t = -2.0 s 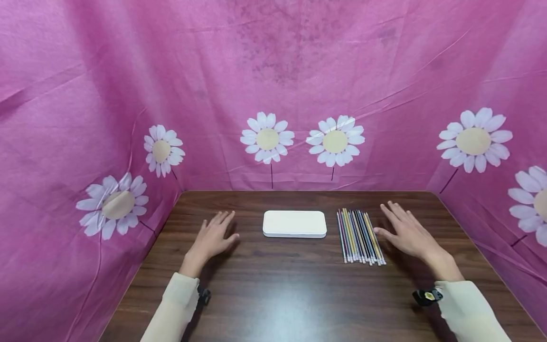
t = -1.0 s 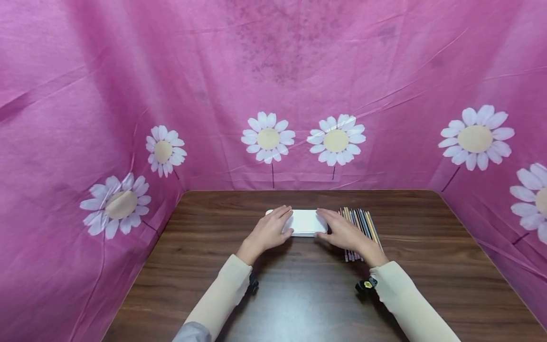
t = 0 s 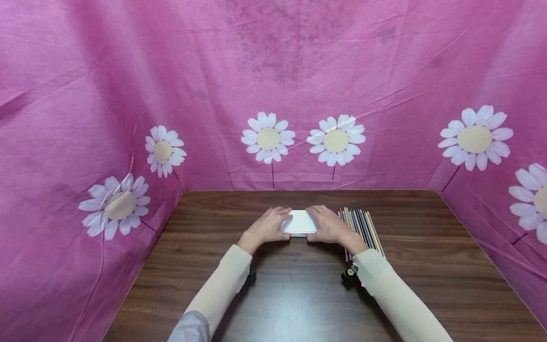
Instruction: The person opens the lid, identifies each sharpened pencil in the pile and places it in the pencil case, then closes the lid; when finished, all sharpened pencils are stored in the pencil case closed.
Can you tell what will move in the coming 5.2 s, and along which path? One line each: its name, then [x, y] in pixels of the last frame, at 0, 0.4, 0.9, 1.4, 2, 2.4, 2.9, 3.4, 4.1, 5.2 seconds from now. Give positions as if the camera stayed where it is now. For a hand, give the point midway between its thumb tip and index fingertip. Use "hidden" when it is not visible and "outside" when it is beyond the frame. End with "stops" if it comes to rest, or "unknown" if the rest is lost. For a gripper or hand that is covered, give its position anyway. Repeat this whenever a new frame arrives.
left hand: [297, 229] [297, 230] [297, 226] [294, 224] [282, 197] [271, 192] [270, 197] [265, 203] [278, 229] [278, 227]
right hand: [313, 224] [312, 225] [313, 225] [318, 219] [322, 225] [321, 228] [321, 230] [320, 229] [336, 222] [384, 238]

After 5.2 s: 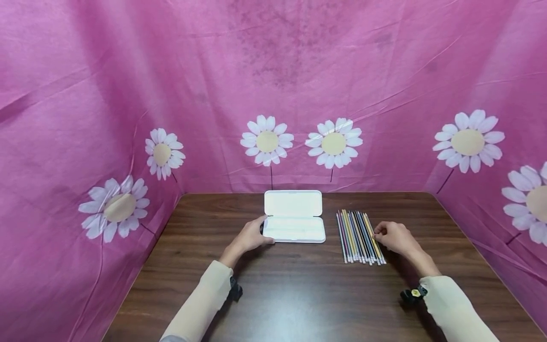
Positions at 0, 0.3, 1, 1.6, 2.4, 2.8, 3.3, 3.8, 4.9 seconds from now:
pale blue pencil: [376, 237] [377, 238] [379, 234] [344, 214] [312, 214] [300, 220] [295, 226] stops
right hand: [382, 239] [385, 239] [385, 235] [351, 216] [319, 215] [308, 221] [301, 227] [303, 229] [365, 220]

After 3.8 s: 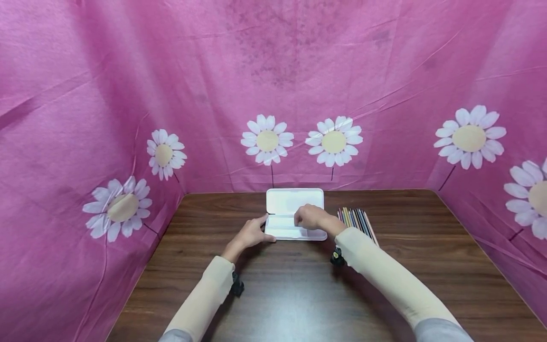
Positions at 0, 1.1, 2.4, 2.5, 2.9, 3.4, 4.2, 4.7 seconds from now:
yellow pencil: [374, 236] [374, 236] [378, 236] [378, 237] [370, 226] [343, 213] [304, 212] [298, 220]
right hand: [304, 227] [366, 217] [386, 239] [386, 239] [379, 230] [350, 215] [313, 213] [307, 221]

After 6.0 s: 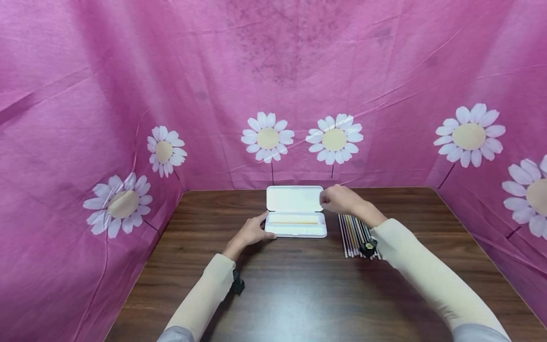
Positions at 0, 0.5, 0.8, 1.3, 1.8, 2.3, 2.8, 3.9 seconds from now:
black pencil: hidden [371, 233] [371, 233] [372, 234] [376, 233] [379, 231] [370, 219] [303, 206]
right hand: [330, 207] [372, 218] [381, 231] [381, 235] [383, 236] [385, 233] [378, 222] [314, 208]

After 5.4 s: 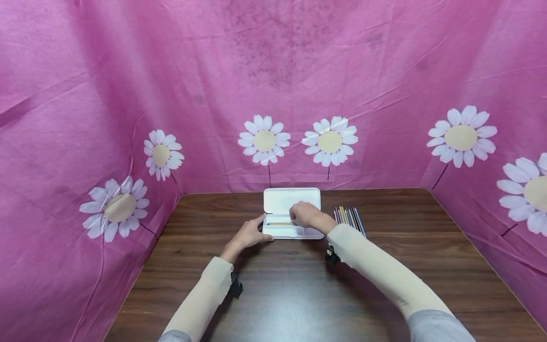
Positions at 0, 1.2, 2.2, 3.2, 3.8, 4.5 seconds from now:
teal pencil: hidden [363, 233] [366, 232] [344, 213] [311, 212] [296, 219]
right hand: [301, 223] [357, 218] [376, 235] [353, 216] [321, 213] [303, 220]

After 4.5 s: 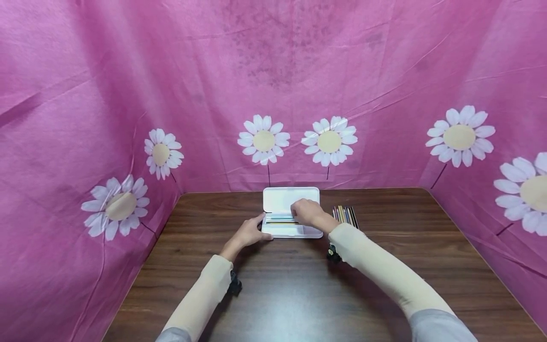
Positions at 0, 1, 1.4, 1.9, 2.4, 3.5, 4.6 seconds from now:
black pencil: hidden hidden hidden [360, 232] [362, 233] [336, 207] [293, 214]
right hand: [302, 219] [317, 216] [348, 215] [367, 230] [371, 233] [345, 210] [301, 216]

